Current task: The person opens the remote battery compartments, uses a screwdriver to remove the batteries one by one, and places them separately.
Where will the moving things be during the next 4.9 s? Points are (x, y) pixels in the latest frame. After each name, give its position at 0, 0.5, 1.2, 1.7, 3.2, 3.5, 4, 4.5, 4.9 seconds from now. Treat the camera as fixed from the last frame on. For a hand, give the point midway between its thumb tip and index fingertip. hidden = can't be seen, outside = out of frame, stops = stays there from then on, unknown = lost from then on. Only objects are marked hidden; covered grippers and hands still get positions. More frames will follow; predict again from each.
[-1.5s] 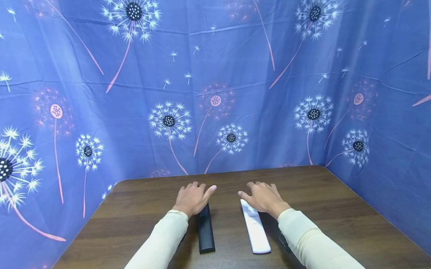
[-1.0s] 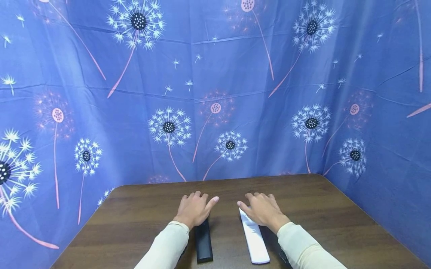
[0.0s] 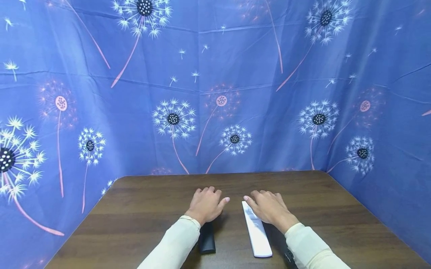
left hand: (228, 198) (235, 204) (240, 208) (245, 213) (256, 212) stops
right hand: (253, 199) (252, 200) (255, 205) (256, 209) (267, 220) (266, 222) (265, 224) stops

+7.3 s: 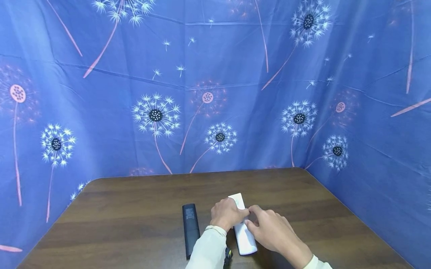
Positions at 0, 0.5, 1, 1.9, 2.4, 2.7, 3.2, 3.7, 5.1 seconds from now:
white remote control: (242, 227) (240, 225) (241, 222) (244, 214) (243, 209) (243, 209) (242, 210) (242, 213) (238, 210)
left hand: (249, 217) (244, 208) (241, 202) (243, 199) (242, 194) (243, 195) (242, 195) (242, 192) (236, 190)
right hand: (252, 219) (250, 217) (249, 215) (251, 216) (249, 215) (247, 217) (245, 216) stops

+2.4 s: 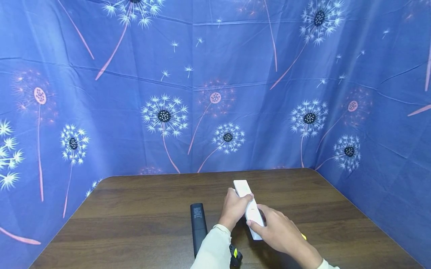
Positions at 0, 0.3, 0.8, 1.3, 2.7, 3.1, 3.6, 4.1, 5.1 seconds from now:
left hand: (250, 195) (251, 196) (250, 196) (249, 193) (243, 190) stops
right hand: (256, 216) (254, 218) (252, 217) (251, 218) (249, 217) (249, 217) (249, 219) stops

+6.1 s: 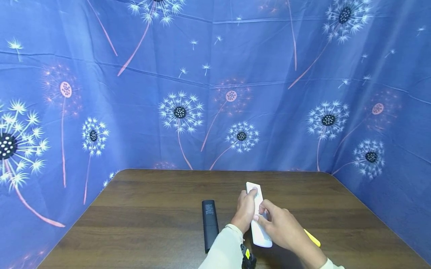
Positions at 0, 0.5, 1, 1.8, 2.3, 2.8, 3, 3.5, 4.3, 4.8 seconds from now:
white battery cover: hidden hidden hidden (263, 226) (265, 223) (268, 221) (269, 221) (273, 226) (277, 232) (282, 237)
right hand: (262, 219) (263, 219) (264, 219) (266, 217) (266, 211) (271, 210) (273, 210) (276, 214) (278, 222) (282, 226)

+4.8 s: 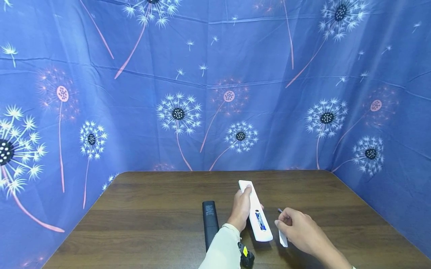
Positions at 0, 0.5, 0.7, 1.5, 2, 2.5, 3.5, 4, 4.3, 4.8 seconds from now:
white battery cover: (283, 237) (288, 244) (289, 248) (289, 253) (287, 252) (287, 248) stops
yellow and black screwdriver: (280, 211) (280, 211) (280, 211) (280, 211) (280, 211) (280, 211) (280, 211) (280, 211) (280, 211) (293, 215)
right hand: (282, 226) (286, 233) (288, 237) (287, 240) (288, 241) (291, 237) (306, 226) (308, 226) (307, 228) (308, 232)

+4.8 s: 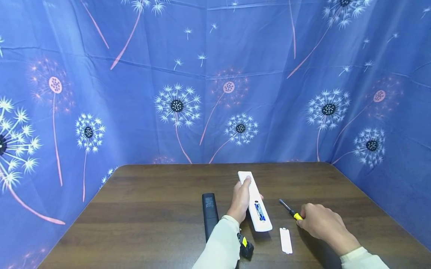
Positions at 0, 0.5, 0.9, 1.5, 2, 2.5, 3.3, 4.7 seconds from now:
yellow and black screwdriver: (298, 217) (296, 218) (294, 213) (290, 210) (296, 217) (292, 217) (295, 217) (296, 212)
right hand: (307, 225) (307, 221) (308, 216) (295, 214) (293, 224) (289, 225) (288, 228) (285, 226)

